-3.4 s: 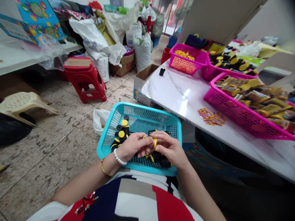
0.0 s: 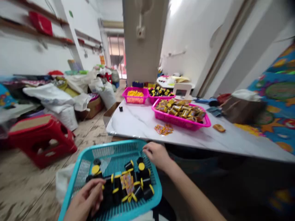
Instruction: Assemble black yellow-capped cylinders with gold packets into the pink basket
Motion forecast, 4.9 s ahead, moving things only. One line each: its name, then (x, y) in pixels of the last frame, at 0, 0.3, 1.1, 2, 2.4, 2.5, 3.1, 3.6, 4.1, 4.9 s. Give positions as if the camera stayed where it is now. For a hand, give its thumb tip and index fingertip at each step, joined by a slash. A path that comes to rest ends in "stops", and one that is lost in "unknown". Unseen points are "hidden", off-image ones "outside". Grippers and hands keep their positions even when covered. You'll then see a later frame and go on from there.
black yellow-capped cylinder: (142, 168) (142, 168) (142, 168) (142, 168) (142, 168) (142, 168) (142, 168) (140, 167) (129, 159) (121, 171)
gold printed packet sleeve: (127, 182) (127, 182) (124, 188) (115, 181) (113, 184) (113, 185) (113, 183) (111, 180) (109, 178) (109, 176)
left hand: (104, 184)/(106, 184) (109, 182)/(111, 184) (103, 183)/(105, 183) (108, 182)/(111, 185) (108, 182)/(111, 183) (108, 182)/(111, 184) (112, 182)/(114, 186) (111, 179)/(113, 181) (109, 178)/(111, 177) (109, 177)/(109, 177)
right hand: (145, 152)/(143, 153) (142, 159)/(142, 160) (125, 181)/(124, 180) (121, 176)/(124, 184) (120, 179)/(126, 189) (120, 179)/(126, 189) (117, 186)/(119, 191) (137, 162)/(139, 158) (131, 161)/(128, 150) (120, 172)/(122, 166)

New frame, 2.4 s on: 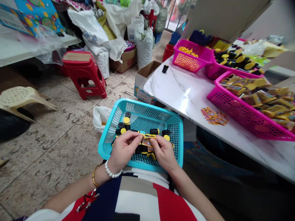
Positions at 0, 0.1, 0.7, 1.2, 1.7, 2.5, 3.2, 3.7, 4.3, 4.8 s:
black yellow-capped cylinder: (167, 139) (167, 139) (167, 139) (166, 137) (166, 127) (155, 133) (154, 137) (152, 136) (150, 134) (152, 136)
gold printed packet sleeve: (147, 141) (147, 141) (147, 140) (145, 137) (143, 134) (144, 132) (144, 135) (145, 135) (147, 133) (151, 137)
left hand: (142, 137)/(143, 138) (142, 137)/(143, 139) (145, 138)/(144, 141) (144, 135)/(143, 136) (141, 133)/(142, 133) (142, 133)/(141, 132) (141, 132)/(141, 135) (150, 137)/(151, 133) (155, 136)/(154, 135) (154, 140)/(159, 136)
right hand: (151, 139)/(154, 148) (151, 139)/(154, 148) (147, 143)/(148, 147) (165, 131)/(167, 129) (169, 130)/(165, 118) (155, 134)/(156, 129) (150, 139)/(157, 136) unknown

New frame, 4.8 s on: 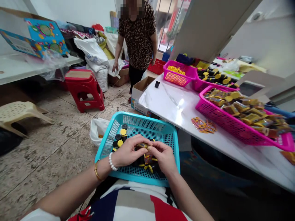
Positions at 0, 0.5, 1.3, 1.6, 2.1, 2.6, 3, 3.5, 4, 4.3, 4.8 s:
black yellow-capped cylinder: (147, 146) (148, 146) (150, 150) (150, 152) (176, 137) hidden hidden hidden hidden hidden hidden
gold printed packet sleeve: (146, 146) (146, 145) (150, 149) (150, 152) (176, 136) hidden hidden hidden hidden hidden hidden
gold printed packet sleeve: hidden hidden hidden hidden hidden (148, 156) (148, 156) (148, 152) (147, 148) (143, 144) (141, 144)
left hand: (149, 149)/(153, 145) (147, 142)/(149, 145) (148, 141)/(149, 149) (152, 143)/(150, 153) unknown
right hand: (149, 146)/(148, 143) (152, 149)/(153, 147) (154, 151)/(154, 149) (153, 153)/(155, 150) (179, 141)/(176, 134) unknown

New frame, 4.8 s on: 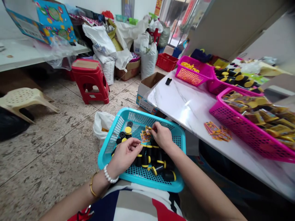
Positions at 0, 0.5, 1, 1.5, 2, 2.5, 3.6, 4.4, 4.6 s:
black yellow-capped cylinder: hidden hidden hidden (172, 152) (172, 152) (167, 154) (159, 154) (157, 159) (155, 157)
gold printed packet sleeve: (147, 145) (147, 146) (150, 147) (151, 148) (149, 150) (148, 154) (146, 149) (148, 150) (146, 153)
left hand: (143, 146)/(142, 144) (142, 143)/(142, 143) (149, 144)/(147, 148) (148, 146)/(148, 148) (148, 149)/(149, 148) (149, 152)/(147, 152) (147, 145)/(145, 148) (150, 152)/(148, 146) (152, 156)/(150, 154)
right hand: (151, 131)/(151, 127) (155, 135)/(157, 138) (157, 143)/(157, 141) (156, 145)/(154, 151) (153, 148)/(152, 156) (164, 147)/(169, 146) (160, 159)/(158, 151) (159, 164)/(159, 156) (159, 164)/(157, 155)

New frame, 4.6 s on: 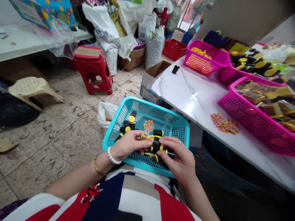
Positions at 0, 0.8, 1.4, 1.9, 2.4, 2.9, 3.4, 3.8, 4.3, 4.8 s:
black yellow-capped cylinder: (157, 144) (159, 140) (157, 148) (154, 151) (155, 150) (195, 125) hidden hidden hidden hidden
gold printed packet sleeve: (147, 141) (155, 140) (155, 147) (154, 152) (154, 150) (192, 125) hidden hidden hidden hidden
gold printed packet sleeve: hidden hidden hidden hidden hidden hidden hidden (148, 125) (151, 123) (148, 136)
left hand: (153, 143)/(152, 142) (160, 142)/(163, 140) (158, 143)/(157, 145) (158, 140)/(155, 149) (157, 139)/(153, 148) (155, 145)/(160, 142) (149, 139)/(149, 140) (143, 131)/(142, 131) (144, 131)/(141, 127) (148, 135)/(146, 141)
right hand: (160, 151)/(159, 142) (161, 144)/(161, 137) (161, 151)/(160, 146) (158, 154)/(159, 152) (157, 152)/(158, 146) (199, 131)/(200, 125) (276, 105)/(269, 99) (151, 123)/(149, 119) (155, 125)/(153, 125) (148, 136)/(148, 142)

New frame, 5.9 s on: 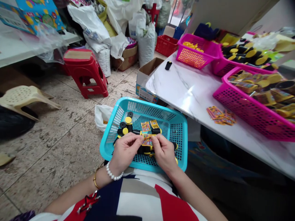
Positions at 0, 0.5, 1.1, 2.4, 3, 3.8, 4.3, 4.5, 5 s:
black yellow-capped cylinder: (174, 146) (174, 146) (174, 142) (158, 146) (153, 146) (157, 147) (156, 152) (156, 152) (154, 148)
gold printed packet sleeve: (147, 141) (145, 141) (147, 145) (150, 141) (146, 144) (154, 145) (155, 150) (156, 152) (153, 148)
left hand: (144, 138)/(146, 140) (144, 140)/(143, 140) (147, 140)/(146, 143) (148, 140)/(147, 144) (153, 147)/(151, 140) (159, 143)/(157, 143) (158, 144)/(158, 148) (157, 143)/(157, 148) (156, 140)/(152, 147)
right hand: (153, 138)/(153, 146) (147, 144)/(146, 148) (179, 147)/(172, 139) (157, 152)/(160, 141) (156, 152)/(157, 140) (160, 152)/(160, 143) (160, 154)/(160, 150) (160, 156)/(160, 151) (155, 154)/(157, 144)

